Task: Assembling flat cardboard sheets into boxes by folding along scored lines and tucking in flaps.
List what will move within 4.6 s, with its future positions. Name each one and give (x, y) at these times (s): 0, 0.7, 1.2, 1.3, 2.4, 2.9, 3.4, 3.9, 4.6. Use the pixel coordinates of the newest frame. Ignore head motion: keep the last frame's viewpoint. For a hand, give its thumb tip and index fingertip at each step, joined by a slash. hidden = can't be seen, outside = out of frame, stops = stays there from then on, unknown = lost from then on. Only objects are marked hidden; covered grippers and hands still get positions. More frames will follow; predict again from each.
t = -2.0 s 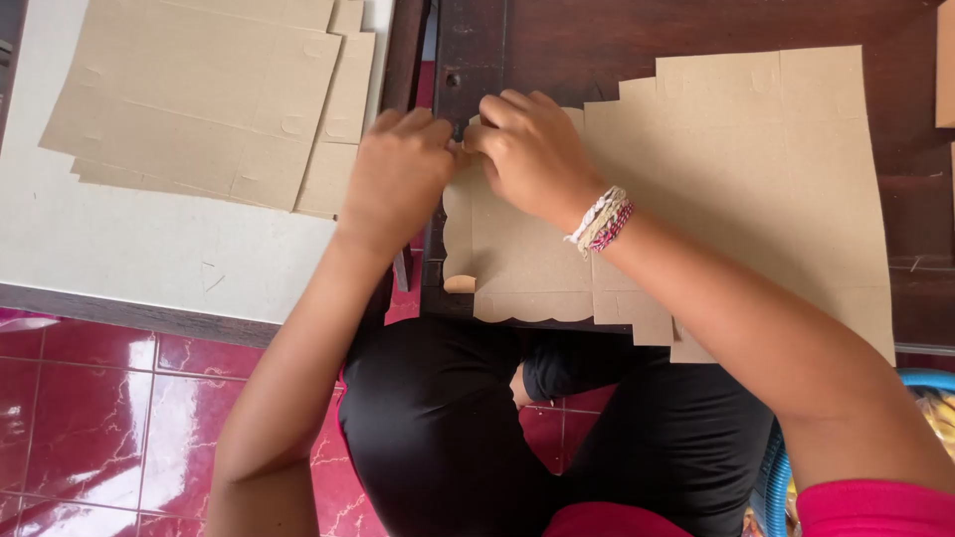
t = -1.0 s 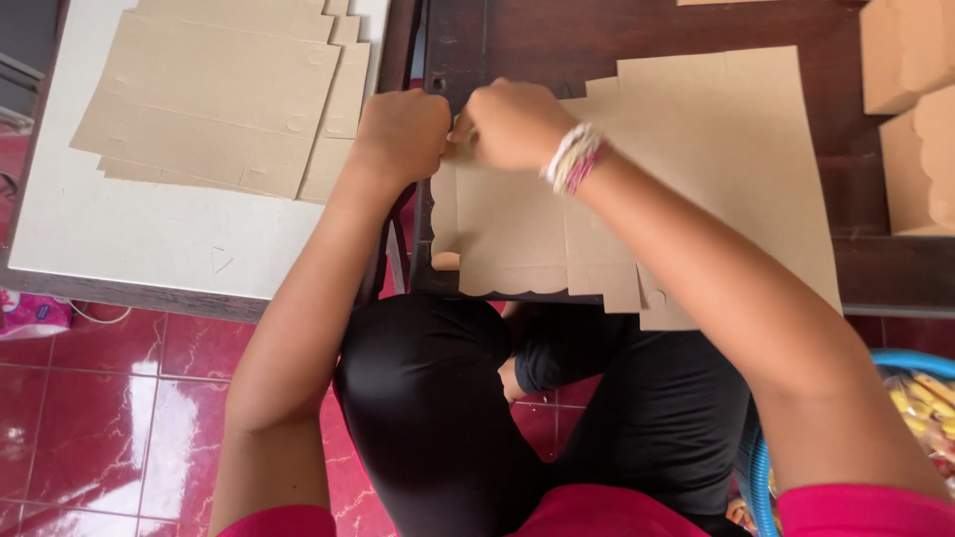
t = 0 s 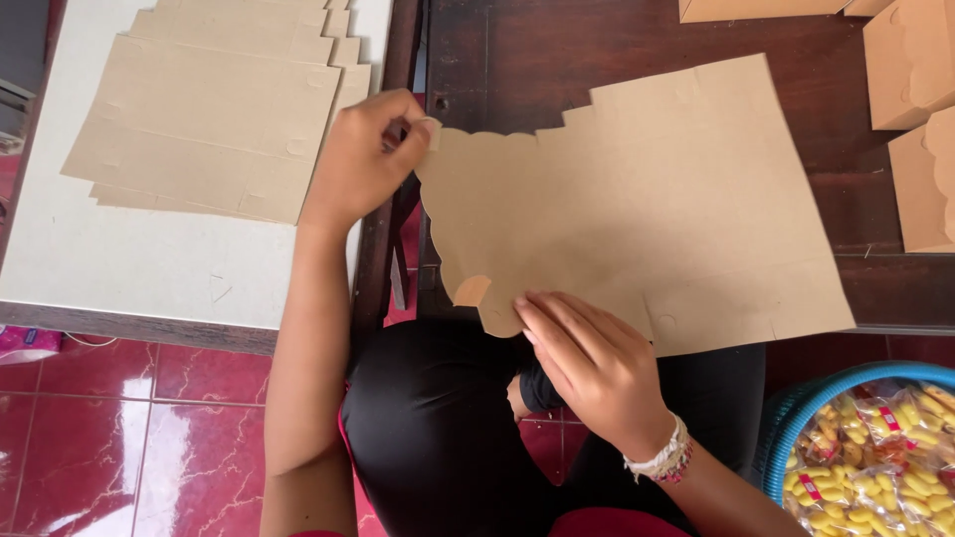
scalloped cardboard box blank: (634, 216) (632, 193) (545, 167) (547, 169) (545, 176) (543, 175) (540, 178) (532, 182) (537, 163)
left hand: (427, 123)/(414, 145) (489, 242)/(513, 232) (477, 246)/(482, 227) (466, 244)/(462, 224) (475, 228)/(469, 158) (477, 228)/(472, 162) (478, 229)/(475, 168) (475, 229)/(473, 170) (477, 230)/(467, 168)
right hand: (531, 322)/(521, 305) (785, 259)/(776, 256) (633, 236)/(663, 208) (630, 222)/(658, 196) (613, 208)/(638, 190) (596, 246)/(644, 183) (557, 245)/(596, 156) (513, 249)/(539, 158) (457, 256)/(465, 161)

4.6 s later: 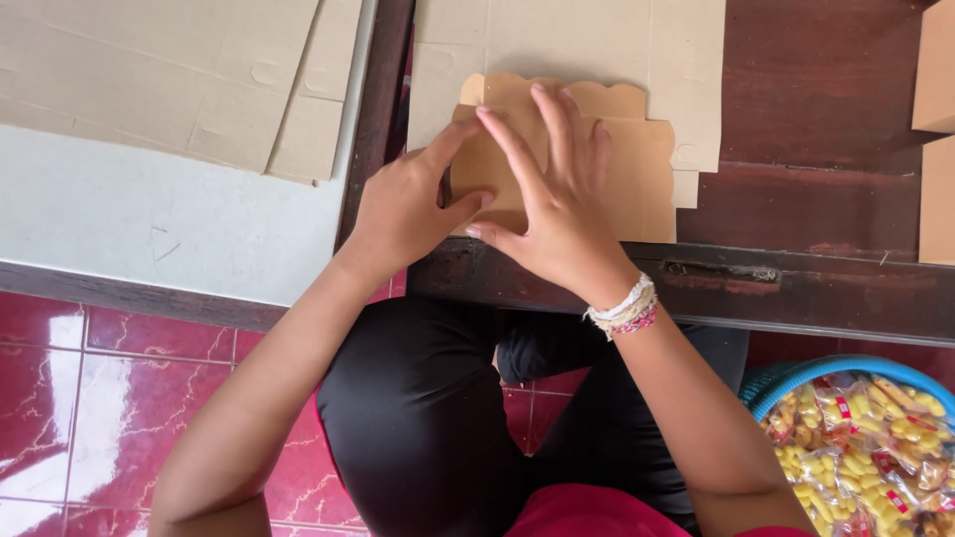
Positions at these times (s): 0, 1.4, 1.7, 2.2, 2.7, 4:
scalloped cardboard box blank: (567, 127) (565, 145) (565, 145) (566, 141) (569, 134) (669, 197)
left hand: (486, 198)/(481, 123) (484, 197)/(494, 136) (485, 198)/(495, 137) (484, 196)/(496, 136) (477, 197)/(475, 88) (438, 72)/(446, 50)
right hand: (461, 227)/(486, 115) (550, 232)/(627, 101) (556, 232)/(637, 103) (595, 230)/(676, 108) (625, 233)/(684, 148) (571, 298)/(575, 309)

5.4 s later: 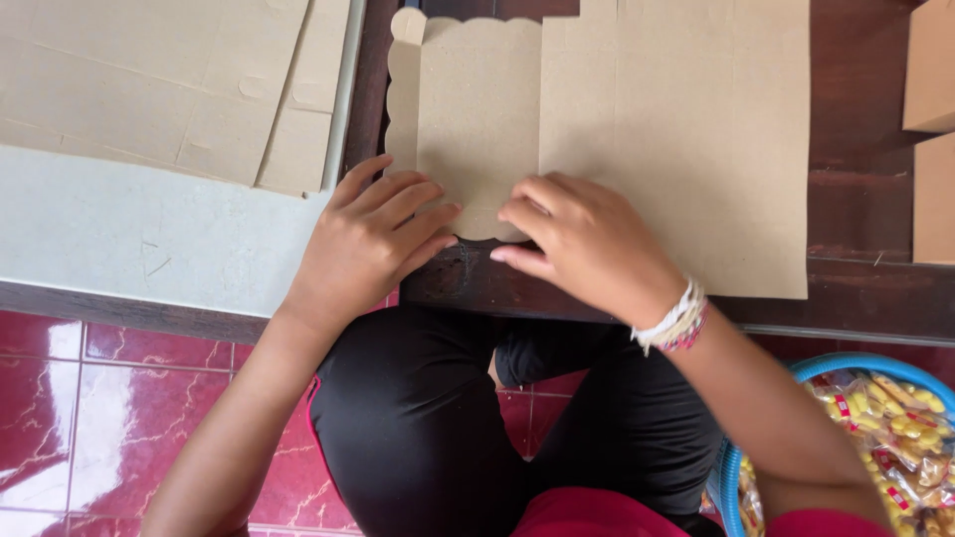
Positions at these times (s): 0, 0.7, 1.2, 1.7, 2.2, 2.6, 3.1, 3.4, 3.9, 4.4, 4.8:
scalloped cardboard box blank: (619, 134) (621, 128) (626, 120) (634, 107) (628, 112) (628, 108) (638, 115) (640, 118) (633, 120) stops
left hand: (456, 229)/(451, 212) (455, 225)/(447, 215) (443, 212)/(445, 202) (446, 192)/(479, 160) (451, 190)/(482, 150) (452, 189)/(485, 147) (448, 190)/(492, 156) stops
right hand: (499, 252)/(514, 221) (519, 241)/(522, 210) (528, 213)/(510, 196) (530, 187)/(518, 175) (524, 189)/(529, 181) (532, 200)/(527, 189) (541, 206)/(510, 143) (529, 207)/(500, 129) (488, 212)/(492, 76) (474, 212)/(464, 81) (462, 210)/(447, 81)

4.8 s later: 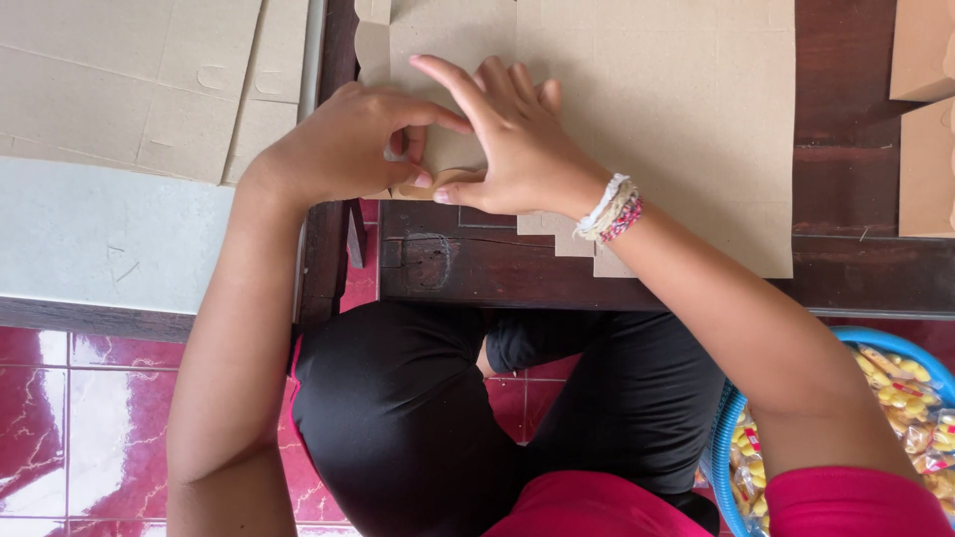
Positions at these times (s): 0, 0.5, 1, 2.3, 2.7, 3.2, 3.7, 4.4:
scalloped cardboard box blank: (609, 98) (605, 99) (604, 100) (603, 102) (604, 104) (620, 98) (611, 83) (598, 129)
left hand: (426, 183)/(470, 143) (408, 177)/(451, 145) (397, 177)/(421, 168) (411, 171)/(455, 141) (419, 176)/(455, 142) (422, 177)/(468, 132) (423, 176)/(466, 136) (455, 159)/(470, 209)
right hand: (443, 200)/(418, 65) (421, 193)/(394, 65) (411, 195)/(391, 59) (414, 200)/(415, 78) (423, 201)/(426, 89) (461, 204)/(478, 78) (485, 203)/(503, 102) (604, 133)/(594, 117)

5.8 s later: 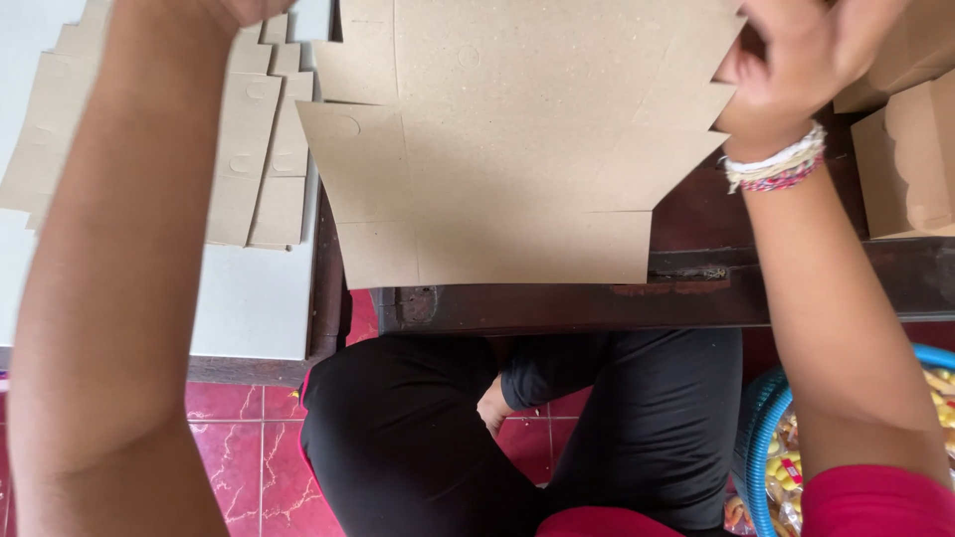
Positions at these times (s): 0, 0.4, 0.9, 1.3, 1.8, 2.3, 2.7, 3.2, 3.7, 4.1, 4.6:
scalloped cardboard box blank: (515, 104) (553, 81) (410, 127) (415, 171) (411, 162) (407, 156) (403, 159) (401, 162) (396, 159) stops
left hand: (283, 4)/outside (353, 182)/(374, 162) (135, 17)/(111, 28) unknown

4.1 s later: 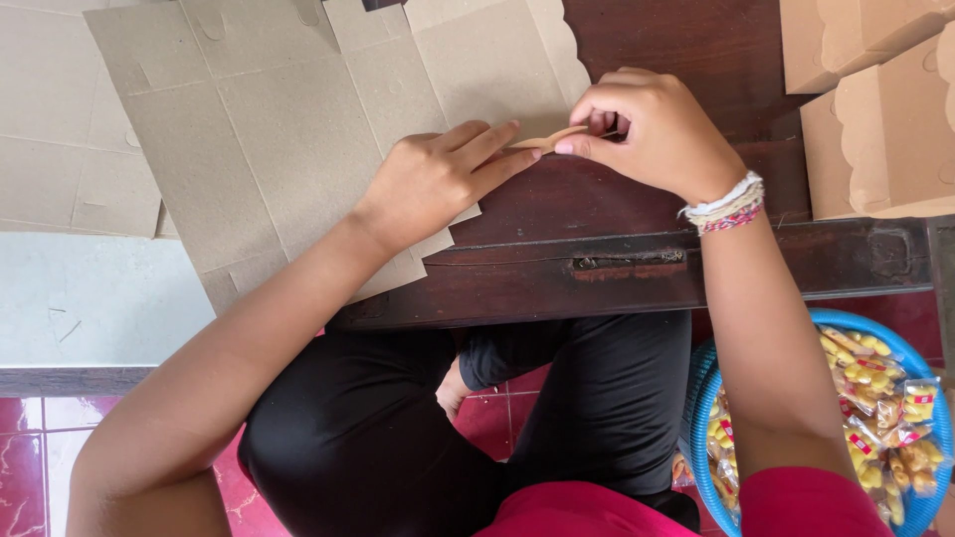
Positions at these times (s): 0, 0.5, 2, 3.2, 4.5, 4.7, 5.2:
left hand: (499, 154)/(530, 150) (499, 149)/(528, 147) (483, 147)/(525, 148) (463, 145)/(524, 89) (463, 151)/(506, 112) (465, 150)/(503, 106) (496, 146)/(513, 110)
right hand: (558, 146)/(579, 138) (576, 142)/(577, 129) (551, 147)/(567, 127) (521, 158)/(531, 68) (468, 180)/(454, 65) (464, 181)/(454, 63) (473, 184)/(462, 56)

